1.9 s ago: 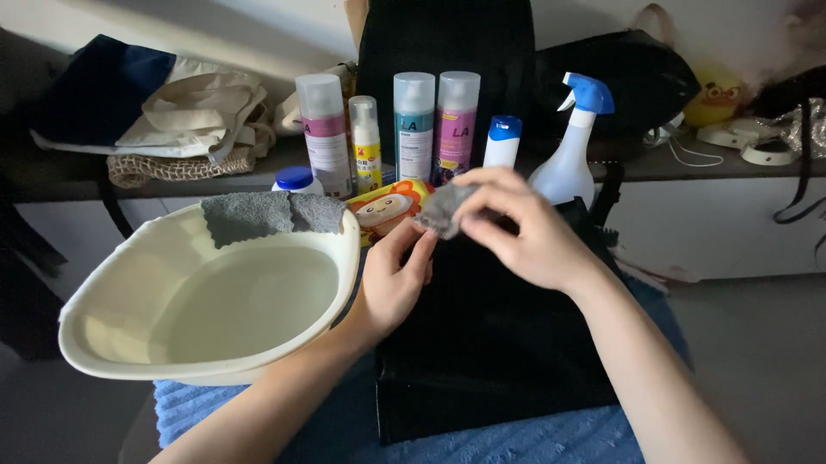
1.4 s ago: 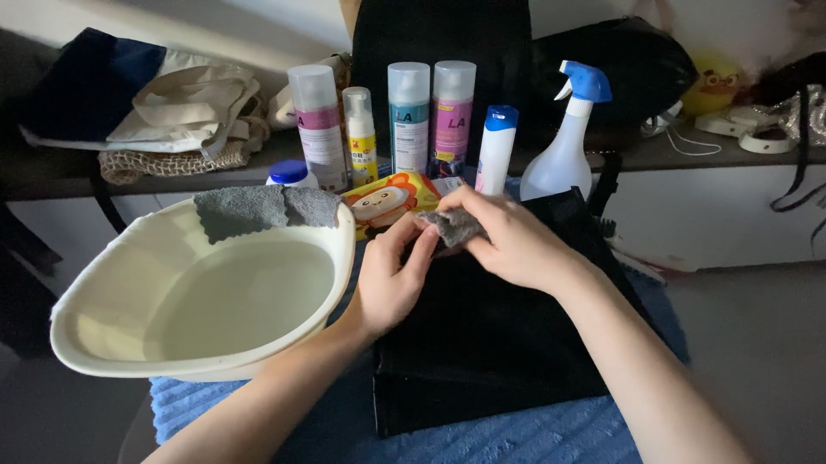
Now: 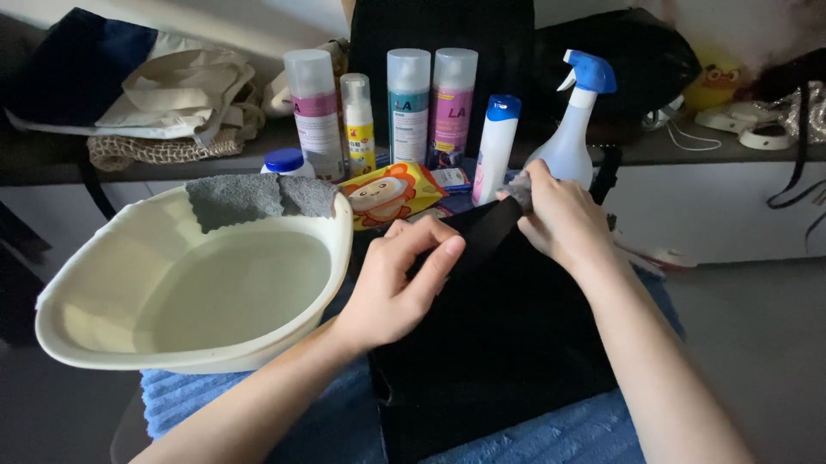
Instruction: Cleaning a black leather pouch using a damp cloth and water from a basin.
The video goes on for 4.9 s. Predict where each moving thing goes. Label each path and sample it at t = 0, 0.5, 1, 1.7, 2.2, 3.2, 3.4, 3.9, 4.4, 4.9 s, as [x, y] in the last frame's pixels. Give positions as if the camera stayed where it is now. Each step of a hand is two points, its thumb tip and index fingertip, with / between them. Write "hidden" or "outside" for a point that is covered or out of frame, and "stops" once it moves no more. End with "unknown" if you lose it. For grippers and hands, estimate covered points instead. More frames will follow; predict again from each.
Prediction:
black tote pouch with straps: [490, 329] [497, 334] [499, 330] [524, 336] [517, 329] [508, 311] [507, 315] [508, 326] [517, 314] [570, 307]
small grey and pink cloth: [516, 191] [529, 184] [549, 202] [424, 264] [472, 238] [580, 207] [561, 220] [565, 244] [529, 456] [741, 354]
left hand: [459, 241]/[462, 262] [462, 245]/[447, 254] [408, 208]/[419, 215] [499, 357]/[488, 350] [501, 348]/[482, 349] [449, 260]/[432, 217] [446, 264]/[443, 217] [458, 279]/[450, 240] [459, 266]/[445, 235] [473, 324]/[478, 285]
right hand: [526, 206]/[524, 197] [534, 210]/[530, 201] [535, 182]/[525, 185] [441, 272]/[409, 270] [496, 238]/[456, 255] [562, 155]/[561, 178] [544, 197]/[529, 171] [545, 233]/[532, 205] [489, 409]/[466, 385] [685, 308]/[710, 298]

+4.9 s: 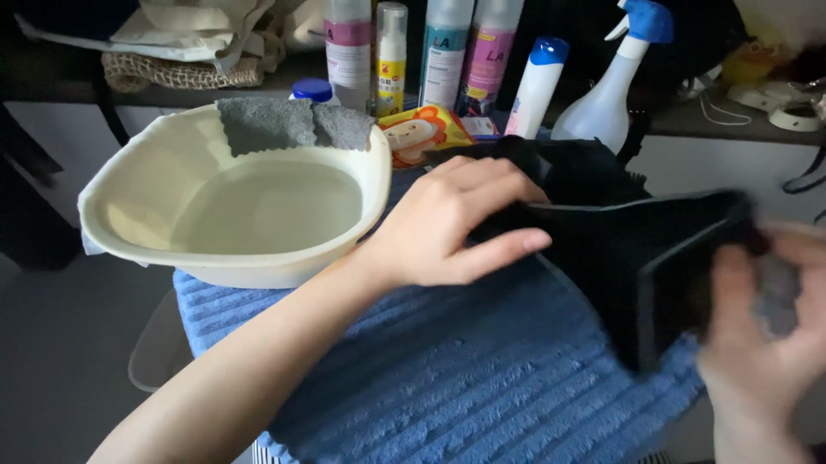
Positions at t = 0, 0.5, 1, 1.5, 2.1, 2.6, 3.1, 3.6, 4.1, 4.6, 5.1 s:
black tote pouch with straps: [619, 238] [710, 228] [642, 216] [594, 212] [566, 241] [544, 231] [520, 229] [527, 229] [536, 217] [522, 225] [528, 218]
small grey and pink cloth: [776, 294] hidden hidden hidden [731, 329] [703, 301] [654, 265] [679, 237] [527, 247] [489, 282] [451, 252]
left hand: [540, 235]/[539, 206] [509, 174]/[547, 167] [612, 274]/[624, 253] [597, 299]/[599, 277] [532, 249]/[527, 233] [501, 233]/[488, 227] [474, 240]/[473, 237] [482, 318]/[488, 252] [475, 260]/[488, 253] [462, 240]/[474, 231] [454, 219]/[472, 231]
right hand: [726, 251]/[753, 242] [825, 262]/outside [759, 210]/[757, 199] [667, 216]/[653, 209] [670, 318]/[683, 274] [694, 260]/[669, 246] [607, 235]/[618, 242] [630, 230]/[678, 219] [536, 247]/[523, 232] [501, 315]/[474, 297] [464, 250]/[448, 236]

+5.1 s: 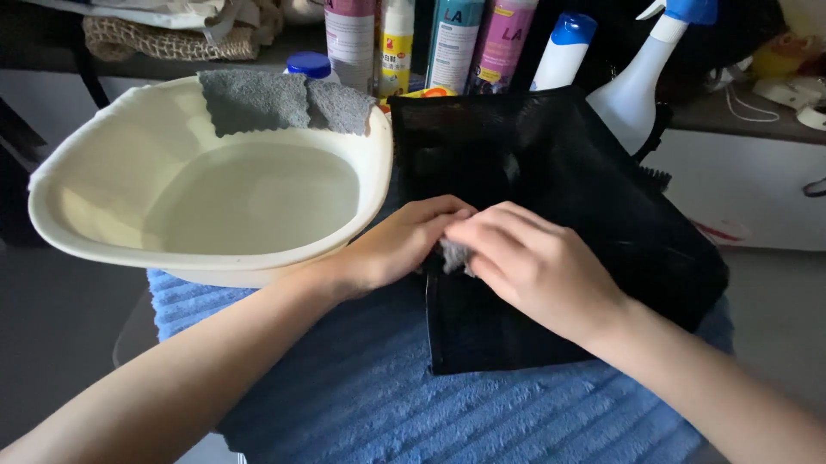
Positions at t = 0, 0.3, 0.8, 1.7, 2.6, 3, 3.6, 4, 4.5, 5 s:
black tote pouch with straps: [542, 219] [540, 229] [542, 224] [542, 234] [540, 235] [538, 234] [539, 234] [540, 231] [525, 231] [536, 229]
small grey and pink cloth: [456, 255] [450, 291] [446, 277] [466, 339] [556, 331] [467, 318] [590, 325] [465, 288] [565, 280] [454, 283]
left hand: [460, 216]/[479, 230] [464, 225]/[487, 229] [468, 215]/[484, 238] [479, 242]/[487, 251] [478, 243]/[490, 249] [479, 243]/[488, 248] [477, 242]/[489, 248] [474, 240]/[485, 252] [476, 243]/[488, 245] [477, 244]/[486, 255]
right hand: [470, 254]/[453, 237] [450, 335]/[439, 311] [454, 276]/[442, 269] [476, 349]/[461, 352] [574, 352]/[565, 356] [500, 348]/[470, 331] [630, 367]/[583, 329] [508, 301]/[463, 275] [591, 306]/[564, 265] [476, 309]/[460, 282]

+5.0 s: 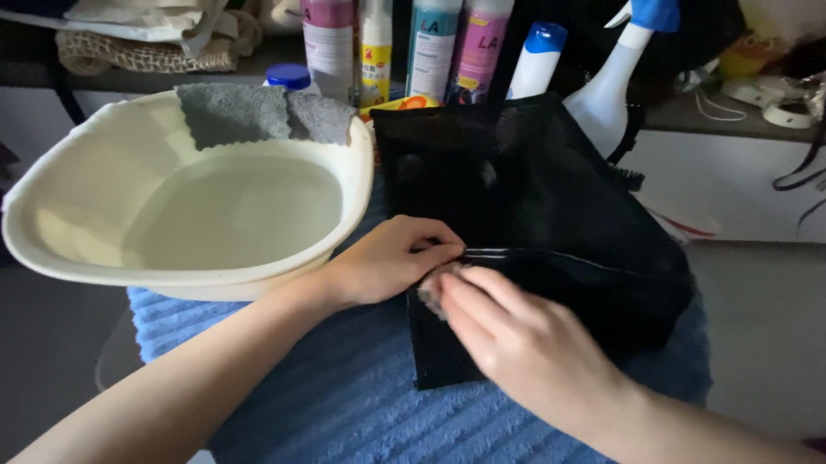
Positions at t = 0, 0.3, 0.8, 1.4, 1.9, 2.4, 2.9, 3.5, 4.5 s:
black tote pouch with straps: [516, 232] [514, 238] [529, 244] [521, 243] [514, 249] stops
small grey and pink cloth: [438, 289] [527, 293] [570, 314] [536, 307] [599, 285] [617, 296] [598, 327] [566, 329] [593, 332]
left hand: [459, 249]/[469, 259] [460, 250]/[470, 253] [531, 276]/[537, 255] [582, 262]/[561, 270] [568, 259]/[553, 278] [553, 258]/[551, 266] [535, 257]/[547, 260] stops
right hand: [460, 313]/[443, 288] [545, 326]/[522, 295] [591, 345]/[565, 307] [551, 341]/[532, 310] [605, 302]/[600, 293] [655, 306]/[624, 294] [628, 332]/[600, 326] [592, 341]/[577, 322] [632, 352]/[594, 337]

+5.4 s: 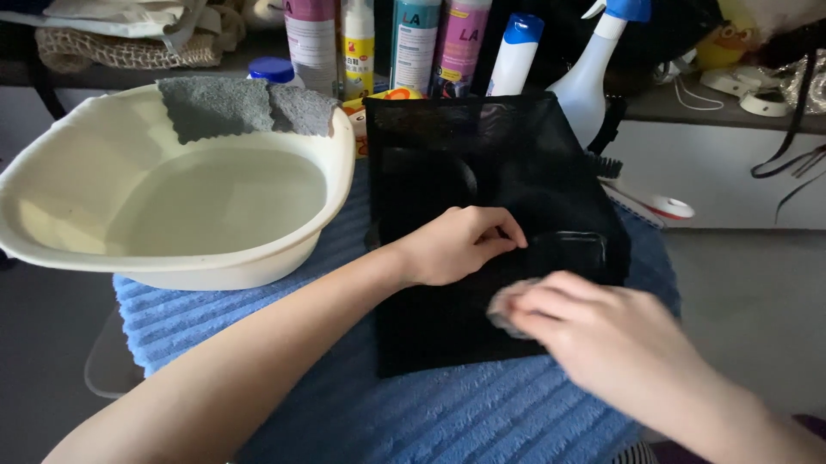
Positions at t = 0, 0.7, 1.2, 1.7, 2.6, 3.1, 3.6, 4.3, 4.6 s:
black tote pouch with straps: [490, 232] [477, 229] [476, 230] [481, 234] [502, 234] [638, 161] [558, 32] [538, 148] [549, 211]
small grey and pink cloth: [512, 308] [542, 220] [574, 296] [656, 291] [592, 125] outside [775, 17] [735, 158] [725, 270]
left hand: [512, 243]/[524, 248] [506, 239]/[519, 241] [505, 239]/[517, 243] [507, 235]/[518, 240] [528, 225]/[531, 212] [545, 192]/[559, 191] [412, 76]/[459, 74] [519, 245]/[537, 227] [581, 439]/[627, 408]
right hand: [560, 334]/[512, 323] [563, 245]/[554, 219] [599, 323]/[589, 298] [665, 271]/[650, 276] [550, 86]/[557, 71] outside outside [673, 223]/[692, 222] [654, 327]/[672, 306]

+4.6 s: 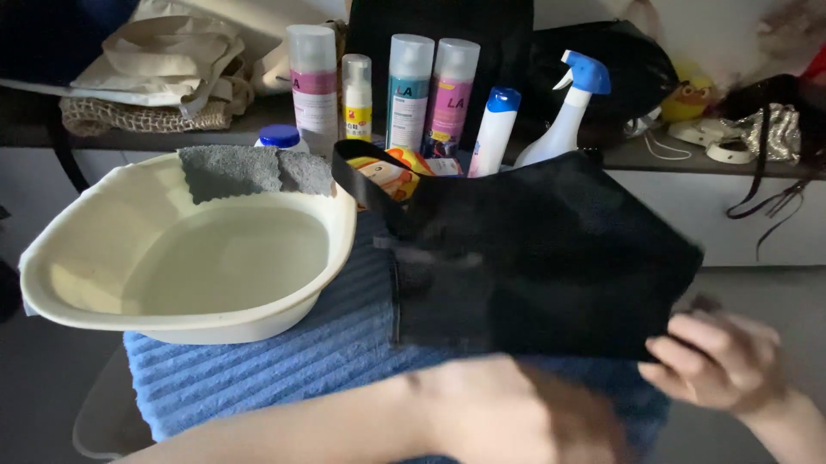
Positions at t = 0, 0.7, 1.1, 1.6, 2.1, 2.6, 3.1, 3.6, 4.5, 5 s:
black tote pouch with straps: [536, 258] [533, 270] [538, 257] [525, 271] [516, 272] [553, 255] [549, 262] [521, 286] [497, 279] [495, 273]
small grey and pink cloth: [697, 309] [648, 396] [643, 366] [644, 354] [649, 356] [651, 357] [659, 357] [656, 364] [664, 331] [467, 294]
left hand: outside/[614, 444] [531, 290]/[466, 269] [516, 255]/[446, 244] [509, 281]/[457, 290] [528, 299]/[473, 305] [491, 239]/[488, 204] [460, 188]/[460, 160] [482, 310]/[480, 308] [439, 277]/[438, 277] [420, 271]/[416, 298]
right hand: [640, 366]/[655, 345] [629, 314]/[651, 256] [669, 280]/[671, 255] [656, 285]/[660, 251] [671, 288]/[653, 283] [678, 302]/[684, 341] [692, 298]/[689, 300] [665, 290]/[669, 308] [642, 252]/[644, 243] [446, 323]/[424, 299]

